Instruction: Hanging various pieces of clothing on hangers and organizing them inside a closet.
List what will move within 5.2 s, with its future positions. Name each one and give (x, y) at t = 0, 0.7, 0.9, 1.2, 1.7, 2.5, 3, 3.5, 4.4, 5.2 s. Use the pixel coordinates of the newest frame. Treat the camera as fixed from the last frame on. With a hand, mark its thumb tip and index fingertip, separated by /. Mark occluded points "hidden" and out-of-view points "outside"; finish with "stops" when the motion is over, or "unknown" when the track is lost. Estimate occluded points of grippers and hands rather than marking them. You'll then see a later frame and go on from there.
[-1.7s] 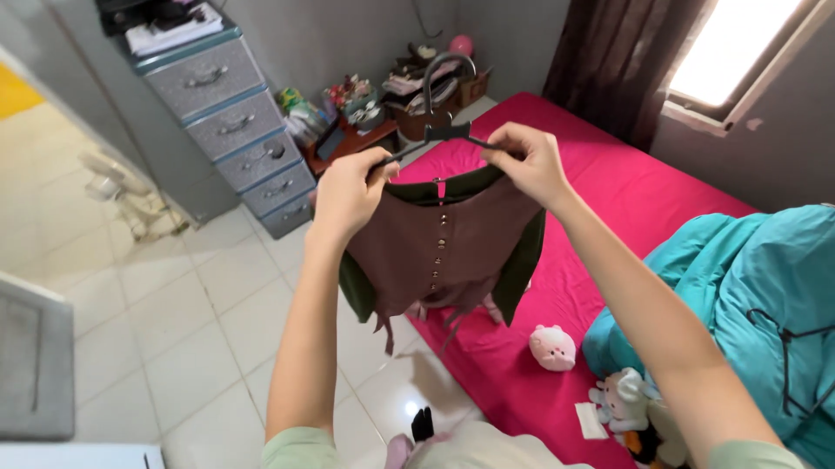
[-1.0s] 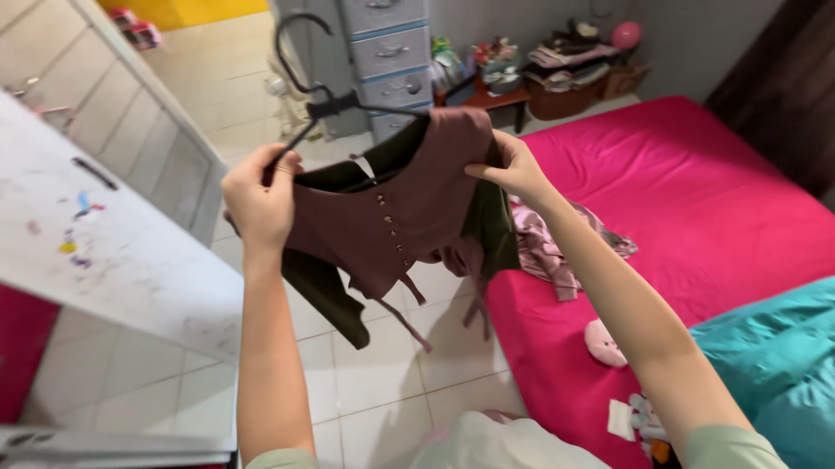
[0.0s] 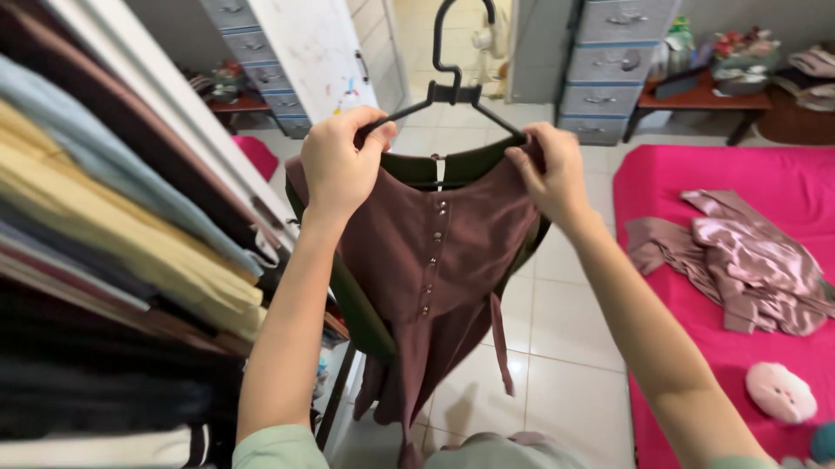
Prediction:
mauve dress with green sleeves on black hanger: (431, 267) (464, 261) (475, 259) (470, 287) (467, 248) (361, 319) hidden hidden (46, 414) (78, 352)
dark navy garment: (104, 391) (104, 391) (104, 391) (104, 391) (104, 391) (104, 391) (104, 391) (104, 391) (104, 391) outside
left hand: (389, 121)/(385, 121) (389, 147)/(393, 154) (399, 135)/(417, 137) (363, 123)/(378, 122) (274, 195)/(277, 170) (154, 284)/(133, 264) outside outside outside outside
right hand: (510, 153)/(526, 132) (483, 108)/(491, 95) (453, 105)/(467, 61) (432, 216)/(413, 194) (490, 184)/(475, 166) (368, 190)/(339, 179) unknown

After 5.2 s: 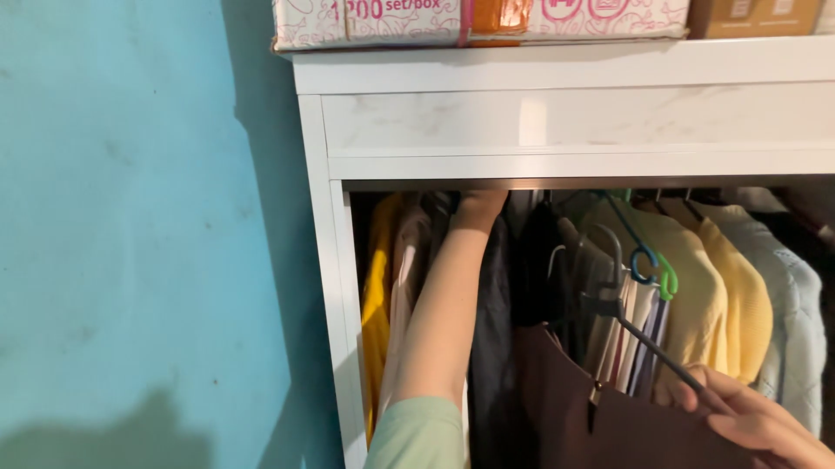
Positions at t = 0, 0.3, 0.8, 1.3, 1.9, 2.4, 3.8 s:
mauve dress with green sleeves on black hanger: (613, 430) (640, 442) outside outside (544, 343) (519, 335) (487, 369)
dark navy garment: (492, 332) (491, 335) (458, 303) (447, 326) (430, 287) (444, 284) (336, 375)
left hand: (493, 156)/(482, 134) (480, 153)/(464, 134) (512, 323)/(502, 295) (497, 338)/(490, 313) (466, 270)/(460, 244) (462, 286)/(454, 257) outside
right hand: (725, 423)/(693, 408) (763, 425)/(732, 402) (762, 456)/(731, 446) outside/(730, 440) (552, 235)/(546, 233) (520, 203)/(515, 203) (532, 408)/(528, 396)

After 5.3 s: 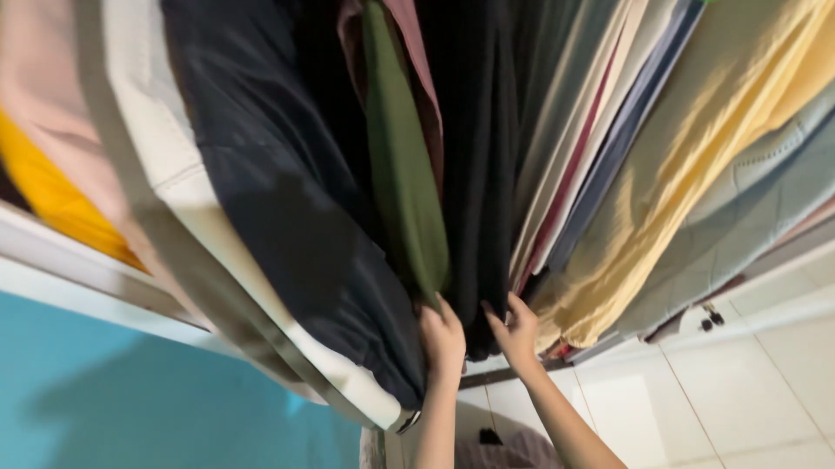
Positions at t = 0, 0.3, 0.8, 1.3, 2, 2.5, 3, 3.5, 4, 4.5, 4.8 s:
mauve dress with green sleeves on black hanger: (404, 169) (442, 147) (477, 117) stops
left hand: (441, 296)/(438, 294) (483, 285)/(460, 266) (546, 369)/(542, 342) (616, 454)/(626, 440) outside outside outside outside outside outside outside
right hand: (487, 307)/(494, 295) (519, 320)/(531, 304) (585, 358)/(600, 346) outside outside outside outside outside outside outside outside

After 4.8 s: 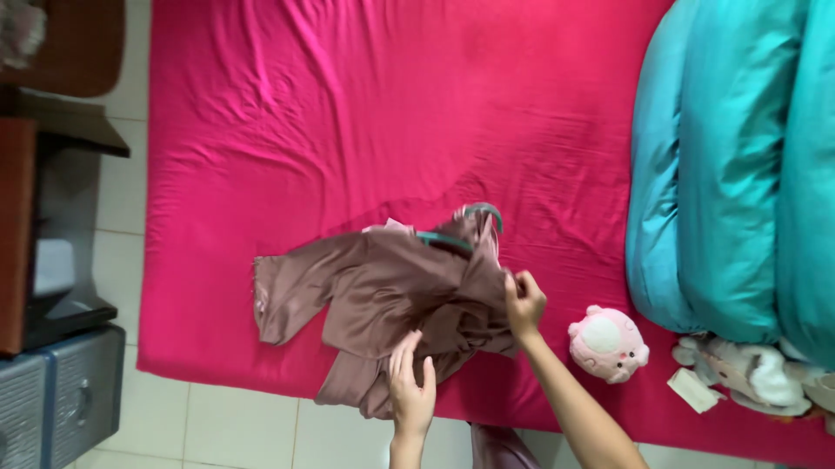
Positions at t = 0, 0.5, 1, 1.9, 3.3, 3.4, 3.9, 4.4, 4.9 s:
pink satin dress on teal hanger: (404, 300) (399, 393) outside outside outside outside outside outside outside
left hand: (427, 357)/(416, 334) outside outside unknown
right hand: (510, 275)/(514, 285) (552, 392)/(572, 397) unknown

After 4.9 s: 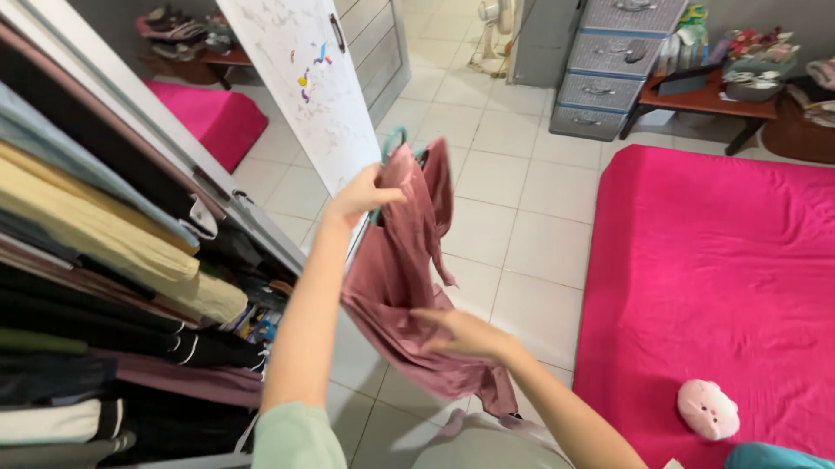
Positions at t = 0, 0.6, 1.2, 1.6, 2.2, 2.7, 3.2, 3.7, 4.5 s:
pink satin dress on teal hanger: (411, 274) (392, 248) (411, 256) (387, 243) (403, 265) (433, 269) (471, 290) (496, 296) (411, 294)
left hand: (403, 187)/(409, 173) (368, 142)/(372, 116) (382, 150)/(387, 143) (359, 136)/(356, 118) (365, 179)/(360, 163) (403, 216)/(389, 169) (382, 220)/(375, 202) (410, 213)/(407, 219) (393, 200)/(395, 182)
right hand: (423, 347)/(412, 302) (384, 243)/(410, 187) (481, 215)/(467, 209) (452, 272)/(452, 227) (432, 257)/(429, 213) (468, 222)/(455, 220) (535, 247)/(513, 238) (558, 228)/(535, 224) (435, 246)/(438, 206)

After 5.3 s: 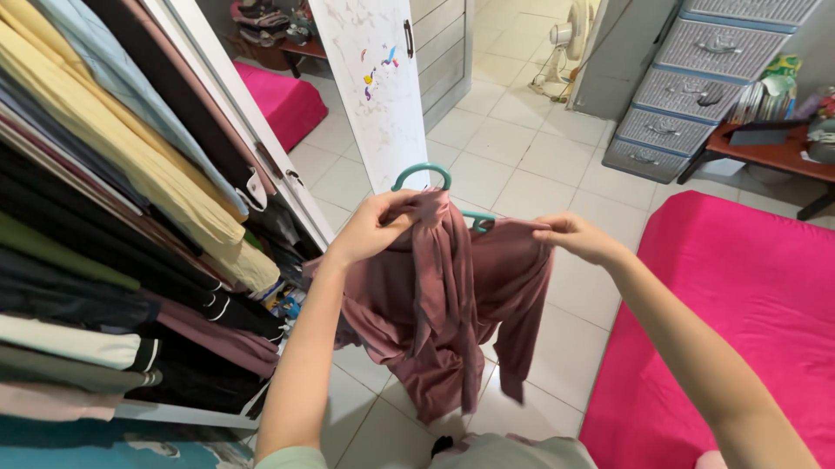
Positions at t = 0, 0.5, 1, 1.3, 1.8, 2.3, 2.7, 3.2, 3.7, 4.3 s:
pink satin dress on teal hanger: (437, 293) (449, 293) (466, 296) (493, 295) (515, 297) (528, 272) (521, 279) (514, 254) (461, 238) (422, 206)
left hand: (414, 218)/(430, 197) (427, 224)/(440, 206) (462, 218)/(473, 195) (411, 244)/(407, 234) (414, 213)/(411, 216) (419, 272)/(409, 269) (450, 318)/(433, 294) (429, 325)/(429, 318) (403, 341)/(399, 336) (406, 325)/(387, 322)
right hand: (536, 237)/(522, 234) (563, 226)/(568, 225) (525, 244)/(524, 232) (559, 229)/(554, 230) (609, 230)/(596, 215) (632, 200)/(620, 187) (627, 213)/(613, 198) (596, 179)/(585, 167) (498, 93)/(493, 78) (456, 65)/(449, 54)

